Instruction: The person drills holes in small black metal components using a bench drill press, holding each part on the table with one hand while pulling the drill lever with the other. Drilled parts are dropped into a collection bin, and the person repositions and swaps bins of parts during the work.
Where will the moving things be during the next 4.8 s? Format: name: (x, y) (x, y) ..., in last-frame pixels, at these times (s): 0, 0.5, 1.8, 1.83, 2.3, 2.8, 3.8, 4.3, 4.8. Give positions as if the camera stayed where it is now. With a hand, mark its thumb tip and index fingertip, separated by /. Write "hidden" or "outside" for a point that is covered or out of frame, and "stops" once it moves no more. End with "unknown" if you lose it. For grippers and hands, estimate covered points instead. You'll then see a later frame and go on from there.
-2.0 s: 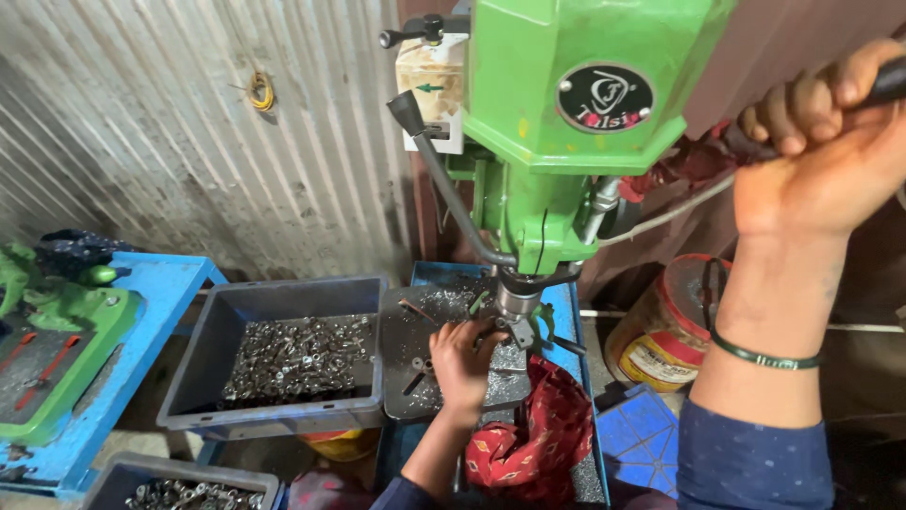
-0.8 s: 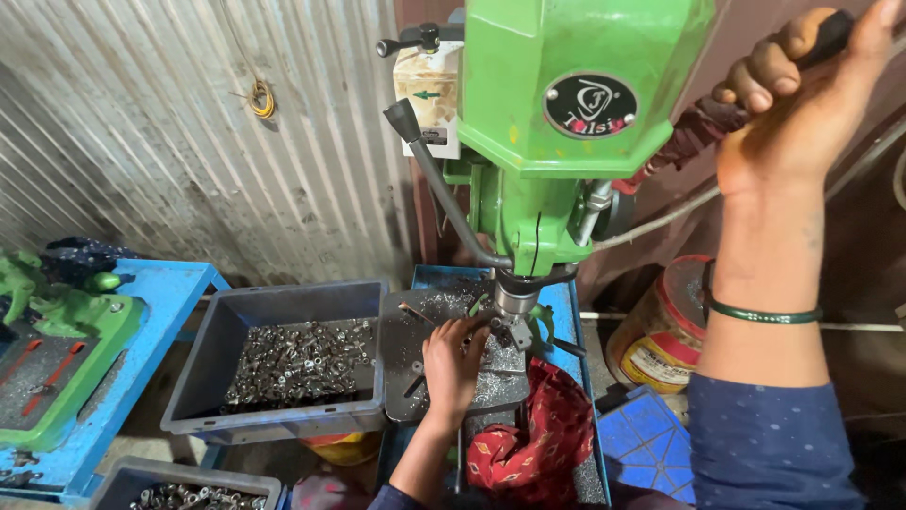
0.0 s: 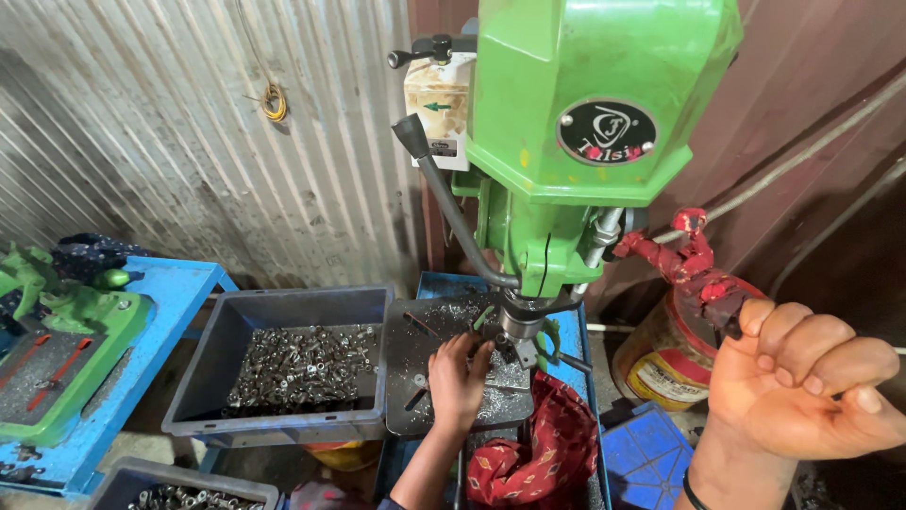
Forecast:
drill feed lever wrapped in red cloth: (729, 309) (760, 166) (726, 304) (726, 305) (746, 213) (749, 159) (746, 160) (745, 226) (723, 302)
small black metal part with ring end: (420, 382) (420, 382) (420, 382) (420, 382) (420, 382) (418, 386) (487, 348) (506, 357) (503, 354)
left hand: (489, 345)/(481, 345) (474, 338)/(475, 339) (486, 362)/(487, 329) (484, 362)/(488, 329) (487, 346)/(481, 335) (419, 386)/(415, 358) (502, 356)/(488, 343) (504, 373)/(486, 323) (493, 367)/(472, 317)
right hand: (872, 392)/(810, 391) outside/(877, 143) (868, 372)/(804, 382) (868, 373)/(804, 382) (903, 195)/(854, 229) (855, 109)/(842, 165) (894, 108)/(846, 141) outside/(873, 270) (864, 373)/(807, 378)

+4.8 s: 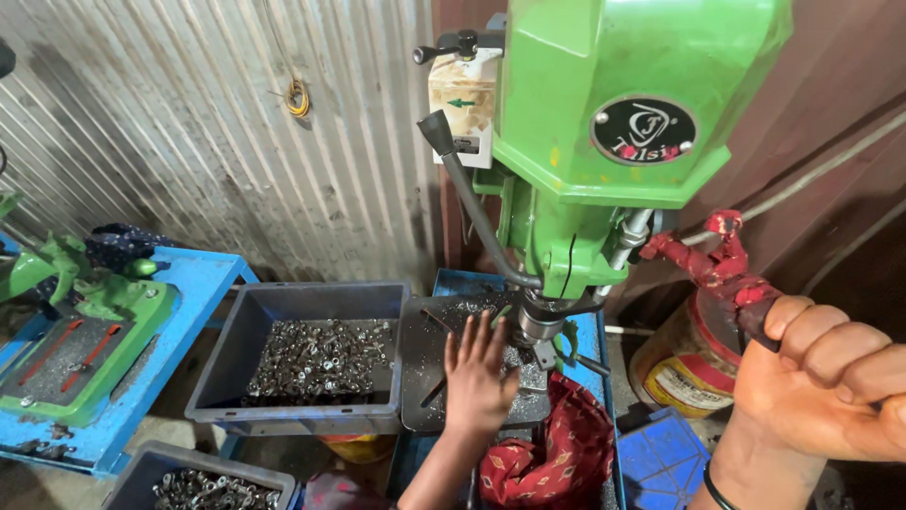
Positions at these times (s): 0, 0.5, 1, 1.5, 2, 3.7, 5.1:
drill feed lever wrapped in red cloth: (755, 309) (778, 158) (780, 160) (781, 159) (768, 280) (780, 165) (764, 183)
small black metal part with ring end: (521, 354) (510, 351) (498, 358) (521, 352) (520, 351) hidden hidden
left hand: (511, 367)/(491, 316) (493, 327)/(489, 332) (495, 346)/(497, 341) (514, 361)/(509, 344) (503, 354)/(508, 329) (481, 360)/(494, 347) (525, 351)/(511, 336)
right hand: outside/(845, 391) outside/(886, 153) outside/(901, 131) outside/(879, 149) (905, 335)/(856, 358) (880, 126)/(838, 164) (866, 135)/(837, 173)

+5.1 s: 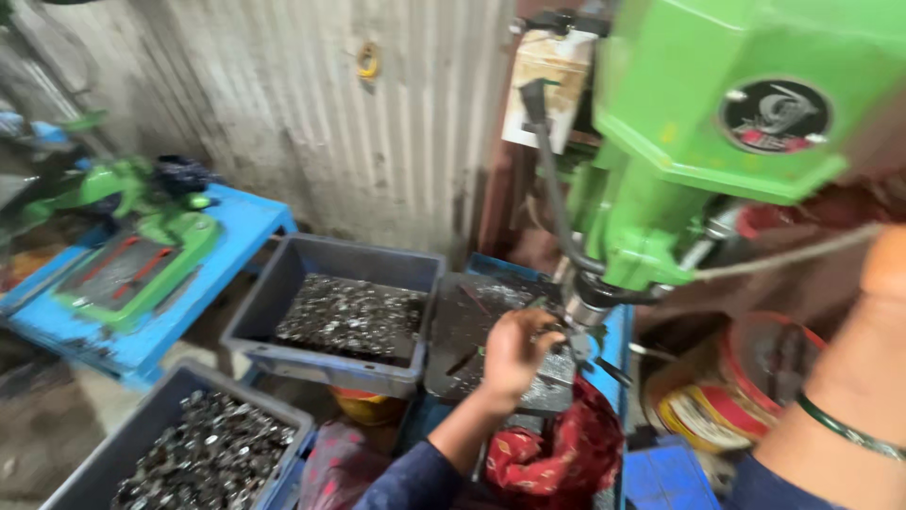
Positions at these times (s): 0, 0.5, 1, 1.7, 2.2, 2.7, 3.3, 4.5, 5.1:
drill feed lever wrapped in red cloth: (856, 210) hidden hidden (889, 168) (896, 167) (841, 328) (887, 231) (891, 198) (891, 196)
small black metal part with ring end: hidden hidden hidden hidden hidden hidden hidden (527, 327) (552, 333)
left hand: (562, 339)/(550, 321) (555, 336)/(542, 303) (518, 313)/(502, 285) (540, 333)/(537, 319) (552, 336)/(548, 323) (546, 333)/(544, 321) (546, 332)/(544, 322) (540, 335)/(540, 321) (552, 346)/(543, 325)

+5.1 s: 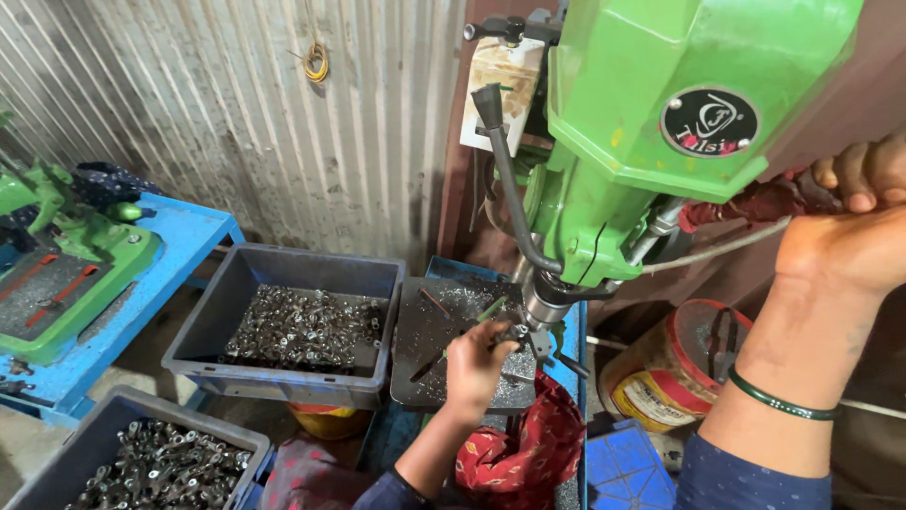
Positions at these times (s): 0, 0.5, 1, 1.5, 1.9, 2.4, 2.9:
drill feed lever wrapped in red cloth: (804, 193) (806, 190) (759, 308) (760, 307) (799, 187) stops
left hand: (515, 345)/(506, 326) (522, 342)/(514, 321) (519, 339)/(508, 320) (518, 341)/(506, 317) (507, 321)/(493, 331) (504, 345)/(498, 329) (509, 342)/(505, 326)
right hand: outside/(890, 217) outside/(895, 216) outside/(838, 391) outside/(840, 386) outside/(899, 201) outside/(888, 197) (893, 140)/(884, 194)

